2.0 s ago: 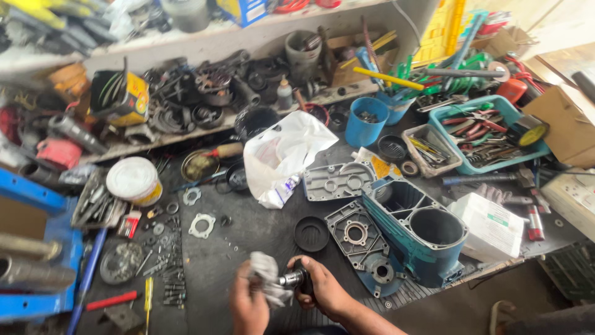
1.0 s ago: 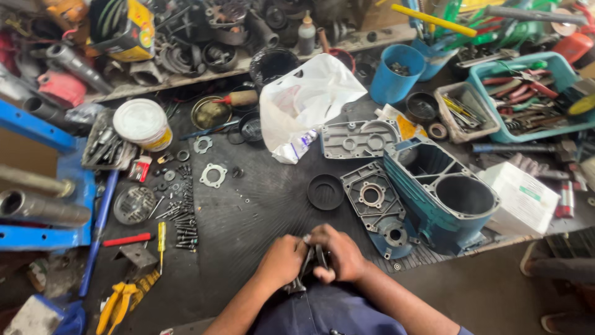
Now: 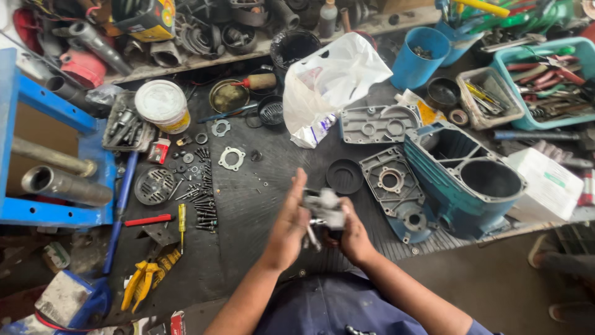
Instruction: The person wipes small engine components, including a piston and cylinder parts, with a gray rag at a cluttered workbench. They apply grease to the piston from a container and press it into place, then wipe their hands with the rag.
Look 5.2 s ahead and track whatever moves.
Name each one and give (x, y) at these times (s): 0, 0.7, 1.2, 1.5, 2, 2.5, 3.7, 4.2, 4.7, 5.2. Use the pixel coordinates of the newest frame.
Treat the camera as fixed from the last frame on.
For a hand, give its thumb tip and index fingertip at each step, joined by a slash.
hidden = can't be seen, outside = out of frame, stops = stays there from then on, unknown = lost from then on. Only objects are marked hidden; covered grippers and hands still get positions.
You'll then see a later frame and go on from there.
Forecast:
gray rag: (323, 209) (302, 237) (302, 237) (302, 237) (267, 249) (231, 219) (244, 253) (279, 251) (304, 224) (316, 229)
metal crankshaft with dark counterweight: (332, 229) (330, 246) (326, 279) (320, 275) (304, 276) (308, 269) (283, 266) (301, 268) (341, 232) (356, 233)
left hand: (301, 211)/(305, 180) (300, 213)/(294, 214) (312, 278)/(312, 254) (295, 281)/(299, 266) (276, 241)/(274, 221) (254, 251)/(260, 236) (259, 264)/(258, 262) (286, 237)/(292, 241) (333, 244)/(338, 222) (347, 234)/(348, 231)
right hand: (346, 204)/(327, 207) (350, 234)/(341, 235) (345, 262)/(335, 263) (340, 258)/(330, 261) (323, 259)/(316, 255) (328, 258)/(316, 253) (294, 253)/(289, 248) (298, 282)/(316, 245) (358, 211)/(331, 221) (355, 250)/(358, 213)

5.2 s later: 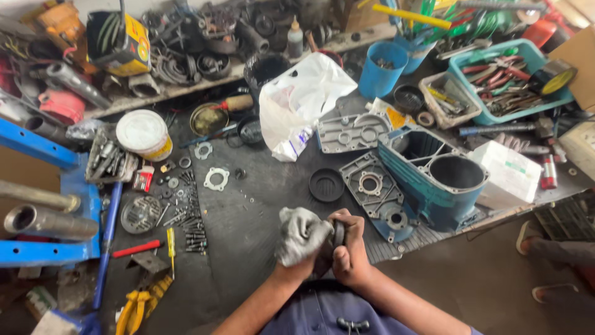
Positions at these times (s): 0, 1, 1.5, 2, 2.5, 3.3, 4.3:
gray rag: (301, 236) (320, 240) (304, 217) (290, 222) (263, 214) (334, 235) (327, 239)
metal crankshaft with dark counterweight: (337, 234) (346, 232) (330, 233) (322, 228) (343, 221) hidden (344, 243)
left hand: (329, 237)/(330, 234) (337, 256)/(332, 251) (316, 222)/(321, 214) (304, 220)/(311, 220) (279, 226)/(282, 215) (357, 225)/(353, 226) (339, 267)/(337, 224)
right hand: (337, 251)/(338, 216) (343, 240)/(329, 222) (323, 252)/(327, 216) (314, 250)/(308, 206) (338, 235)/(329, 205) (340, 249)/(338, 232) (325, 253)/(330, 212)

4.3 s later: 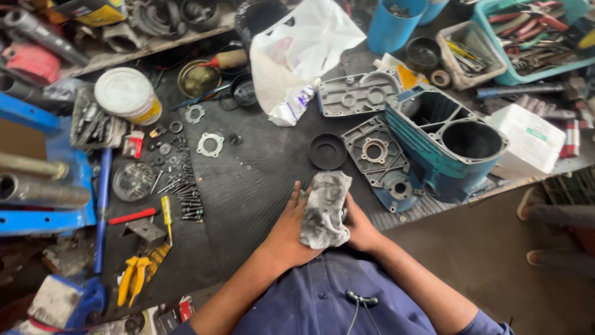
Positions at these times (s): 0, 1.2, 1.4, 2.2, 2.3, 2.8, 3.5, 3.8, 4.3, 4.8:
gray rag: (325, 210) (315, 216) (309, 217) (280, 203) stops
metal crankshaft with dark counterweight: (344, 215) hidden hidden (310, 227) (310, 228) (248, 201) (125, 182) stops
dark metal bracket plate: (145, 232) (145, 232) (145, 232) (145, 232) (145, 232) (145, 232) (145, 232) (145, 232) (110, 241) (119, 239)
left hand: (337, 241)/(337, 197) (323, 240)/(324, 216) (313, 235)/(317, 220) (317, 247)/(305, 205) (314, 249)/(304, 207) (248, 221)/(228, 192) (124, 186)/(92, 182) (128, 226)/(93, 206) (100, 250)/(66, 258) (120, 242)/(100, 233)
right hand: (323, 226)/(330, 182) (322, 218)/(321, 175) (319, 214)/(314, 180) (316, 241)/(318, 181) (315, 244)/(318, 182) (337, 213)/(350, 170) (304, 223)/(317, 190) (300, 241)/(315, 208) (291, 258)/(306, 225) (302, 268)/(318, 235)

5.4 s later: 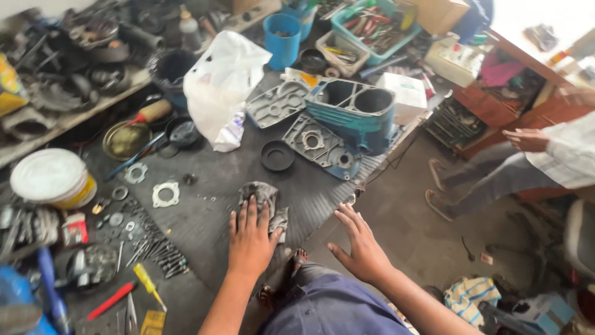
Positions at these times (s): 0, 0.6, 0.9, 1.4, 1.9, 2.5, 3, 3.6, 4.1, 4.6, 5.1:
gray rag: (264, 205) (338, 207) (367, 216) (399, 207) (326, 214) (317, 227) (306, 253) (304, 237) (337, 237) (377, 201) (379, 179)
left hand: (280, 230)/(265, 201) (370, 252)/(355, 211) (419, 256)/(400, 207) (463, 185)/(443, 168) (340, 190)/(353, 200) (342, 285)/(333, 247) (327, 243)/(313, 221) (316, 230)/(313, 225) (353, 213)/(362, 213) (401, 188)/(406, 182) (430, 161)/(421, 157)
right hand: (329, 247)/(336, 210) (359, 204)/(349, 198) (405, 191)/(390, 205) (478, 188)/(417, 182) (415, 255)/(371, 218) (337, 212)/(313, 227) (338, 217)/(294, 243) (365, 238)/(337, 216) (350, 226)/(361, 203) (408, 204)/(421, 180) (431, 176)/(425, 163)

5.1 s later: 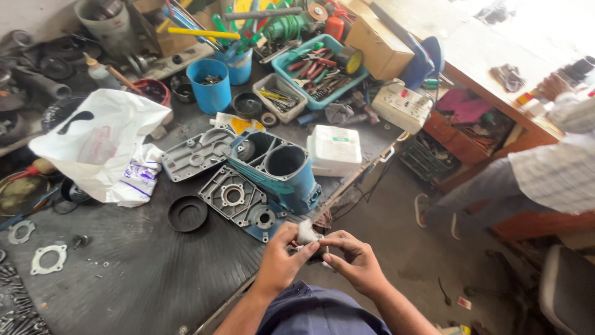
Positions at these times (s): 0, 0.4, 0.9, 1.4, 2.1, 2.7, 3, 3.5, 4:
gray rag: (310, 236) (260, 252) (211, 266) (225, 264) (158, 266) stops
white plastic bag: (104, 145) (104, 145) (104, 145) (104, 145) (104, 145) (147, 174) (139, 160) stops
left hand: (318, 246)/(313, 238) (220, 239)/(228, 234) (208, 241)/(152, 209) (203, 259)/(196, 237) (118, 193)/(106, 183) (156, 212)/(153, 205) (45, 60)/(52, 67) (64, 26)/(46, 15) (63, 32)/(40, 9)
right hand: (325, 261)/(320, 243) (273, 242)/(261, 238) (199, 254)/(205, 251) (212, 219)/(171, 253) (207, 248)/(193, 232) (214, 252)/(207, 235) (210, 242)/(204, 231) (218, 207)/(219, 193) (220, 207)/(221, 196)

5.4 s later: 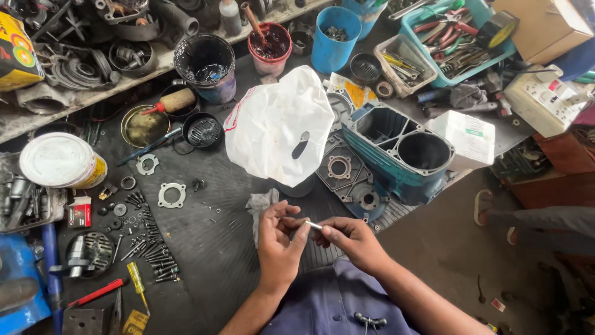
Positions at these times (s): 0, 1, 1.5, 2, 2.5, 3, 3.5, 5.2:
gray rag: (261, 209) (275, 228) (343, 249) (332, 253) (330, 247) (332, 246) (327, 251) (308, 225)
small steel pin: (313, 225) (343, 262) (337, 260) (341, 252) (340, 238) (340, 245) (335, 240) (157, 259)
left hand: (306, 228)/(288, 204) (279, 240)/(274, 238) (340, 265)/(341, 256) (328, 251)/(334, 247) (326, 238)/(328, 226) (333, 239)/(343, 231) (322, 244)/(333, 230) (160, 259)/(151, 262)
right hand: (326, 228)/(317, 232) (347, 270)/(350, 260) (348, 274)/(351, 264) (344, 265)/(350, 256) (341, 248)/(353, 245) (342, 259)/(343, 250) (339, 245)/(341, 236) (369, 285)/(376, 279)

